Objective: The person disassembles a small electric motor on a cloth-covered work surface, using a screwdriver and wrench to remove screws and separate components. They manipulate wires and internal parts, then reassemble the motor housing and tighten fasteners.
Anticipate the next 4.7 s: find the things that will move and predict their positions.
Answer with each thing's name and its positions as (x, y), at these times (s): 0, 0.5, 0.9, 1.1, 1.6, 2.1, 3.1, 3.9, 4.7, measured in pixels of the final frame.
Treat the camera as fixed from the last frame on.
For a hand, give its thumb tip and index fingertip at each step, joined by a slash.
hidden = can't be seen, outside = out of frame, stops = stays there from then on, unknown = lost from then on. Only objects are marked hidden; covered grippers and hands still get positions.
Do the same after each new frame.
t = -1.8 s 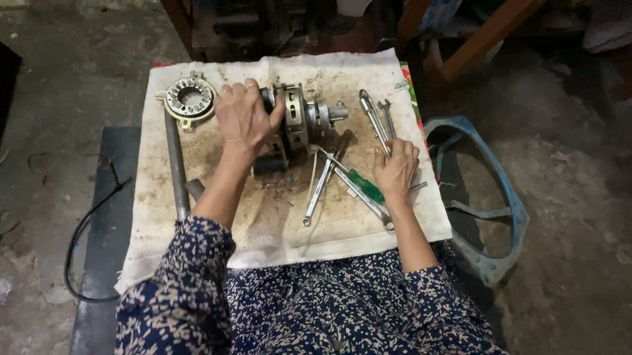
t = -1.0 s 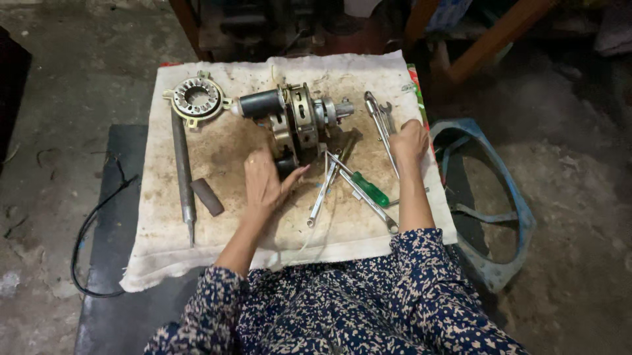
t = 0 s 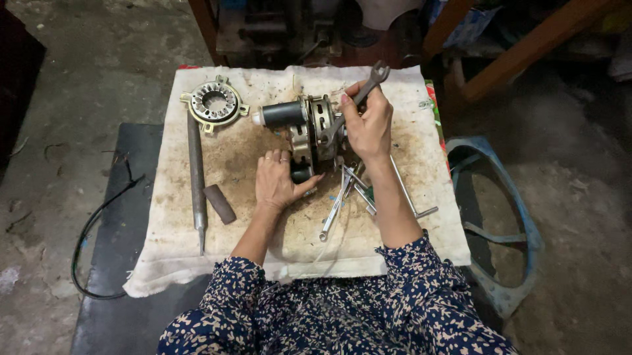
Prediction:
dark open-end wrench: (355, 101) (354, 129) (350, 164) (351, 182) (369, 137) (336, 83) (346, 89) (391, 135) (377, 159)
right hand: (346, 95)/(349, 93) (342, 118)/(346, 116) (337, 153)/(343, 152) (338, 173)/(344, 172) (359, 132)/(362, 127) (321, 85)/(328, 89) (331, 82)/(340, 89) (380, 125)/(388, 132) (330, 195)/(346, 182)

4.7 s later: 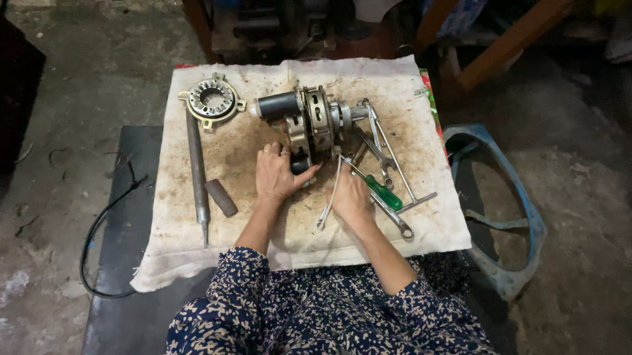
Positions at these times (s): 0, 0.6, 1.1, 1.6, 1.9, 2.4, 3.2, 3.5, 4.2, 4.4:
silver ring wrench: (332, 197) (384, 181) (348, 162) (356, 155) (333, 185) (334, 182) (323, 181) (321, 183) (328, 183) (328, 182)
right hand: (329, 186)/(344, 172) (384, 181)/(380, 166) (354, 160)/(350, 137) (357, 146)/(359, 154) (333, 157)/(321, 166) (330, 168)/(320, 164) (331, 154)/(326, 165) (330, 156)/(323, 167) (334, 154)/(329, 165) (334, 154)/(330, 164)

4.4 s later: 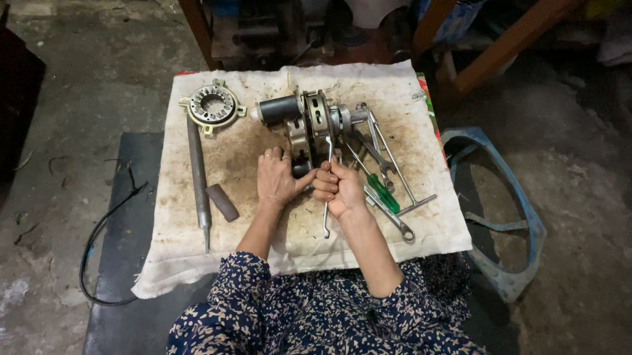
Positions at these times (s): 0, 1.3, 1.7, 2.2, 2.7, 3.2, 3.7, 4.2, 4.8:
silver ring wrench: (328, 186) (334, 185) (335, 180) (319, 178) (311, 182) (308, 169) (335, 188) (325, 194) (320, 193)
left hand: (315, 171)/(289, 158) (317, 171)/(287, 160) (318, 172)/(287, 160) (317, 174)/(288, 157) (298, 164)/(282, 156) (304, 194)/(297, 170) (300, 167)/(300, 162) (304, 96)/(276, 112) (300, 98)/(287, 105)
right hand: (333, 159)/(330, 168) (331, 157)/(324, 161) (332, 151)/(327, 158) (326, 148)/(315, 158) (327, 153)/(321, 163) (321, 149)/(313, 155) (329, 163)/(332, 155) (321, 162)/(328, 163) (321, 158)/(328, 162)

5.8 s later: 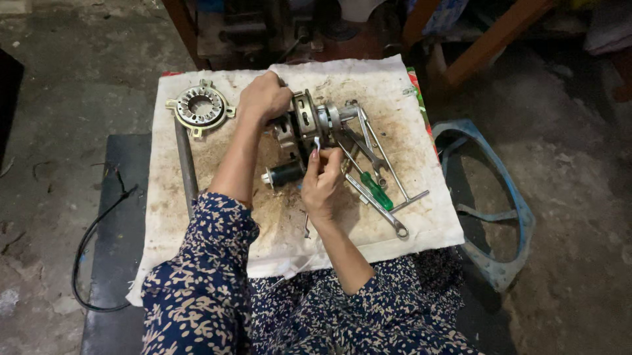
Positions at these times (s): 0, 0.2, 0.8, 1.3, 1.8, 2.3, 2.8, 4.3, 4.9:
metal electric motor: (300, 122) (301, 123) (300, 122) (300, 121) (299, 121) (298, 120) (298, 120) (295, 96) (292, 96)
silver ring wrench: (312, 186) (312, 186) (320, 182) (301, 182) (305, 178) (339, 177) (336, 175) (323, 145) (324, 149)
left hand: (283, 92)/(280, 90) (282, 92)/(278, 89) (283, 90)/(277, 84) (282, 90)/(280, 85) (282, 90)/(279, 88) (280, 91)/(277, 91) (277, 88)/(277, 87) (264, 82)/(263, 83) (263, 85)/(263, 84)
right hand: (317, 152)/(320, 157) (319, 150)/(321, 155) (330, 145)/(321, 151) (321, 143)/(312, 152) (319, 130)/(311, 141) (314, 156)/(335, 142) (310, 163)/(327, 142) (323, 141)/(318, 145) (328, 139)/(319, 149)

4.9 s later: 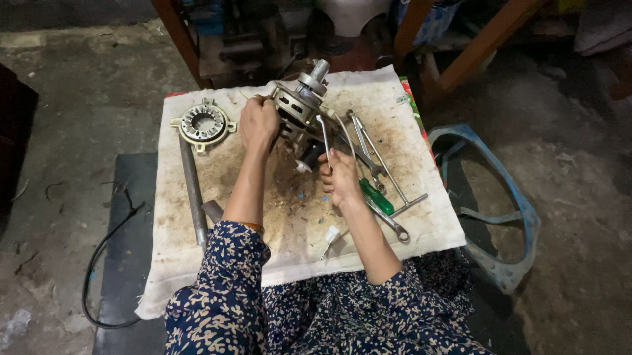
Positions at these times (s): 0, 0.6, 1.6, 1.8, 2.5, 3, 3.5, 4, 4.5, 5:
silver ring wrench: (328, 160) (331, 162) (320, 163) (321, 159) (330, 156) (336, 161) (350, 153) (354, 155) (344, 152) (342, 154)
left hand: (267, 101)/(267, 100) (267, 103)/(266, 101) (268, 106)/(268, 104) (267, 106)/(266, 103) (266, 110)/(265, 105) (264, 112)/(260, 106) (271, 108)/(266, 103) (261, 110)/(258, 106) (258, 114)/(256, 106) (258, 115)/(255, 107)
right hand: (331, 150)/(323, 159) (330, 142)/(325, 157) (308, 146)/(314, 153) (313, 143)/(318, 150) (324, 154)/(328, 153) (327, 147)/(321, 152) (345, 137)/(340, 141) (341, 138)/(347, 135) (332, 137)/(334, 138) (331, 141)/(329, 131)

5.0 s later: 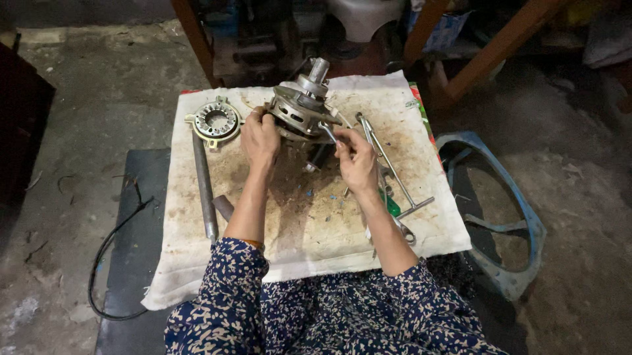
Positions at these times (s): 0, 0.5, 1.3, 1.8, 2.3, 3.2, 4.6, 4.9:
metal electric motor: (299, 112) (299, 112) (298, 112) (302, 111) (297, 113) (296, 127) stops
silver ring wrench: (347, 156) (327, 162) (321, 169) (348, 177) (358, 138) (344, 124) (339, 163) (342, 161)
left hand: (264, 115)/(262, 107) (265, 114)/(263, 107) (269, 116)/(269, 112) (270, 112)/(270, 109) (273, 118)/(271, 113) (307, 144)/(278, 145) (281, 147)/(277, 145) (223, 118)/(221, 123)
right hand: (337, 143)/(334, 133) (326, 149)/(327, 136) (324, 145)/(324, 135) (351, 143)/(346, 147) (380, 101)/(346, 110) (327, 101)/(334, 107) (314, 145)/(320, 132) (317, 145)/(319, 135)

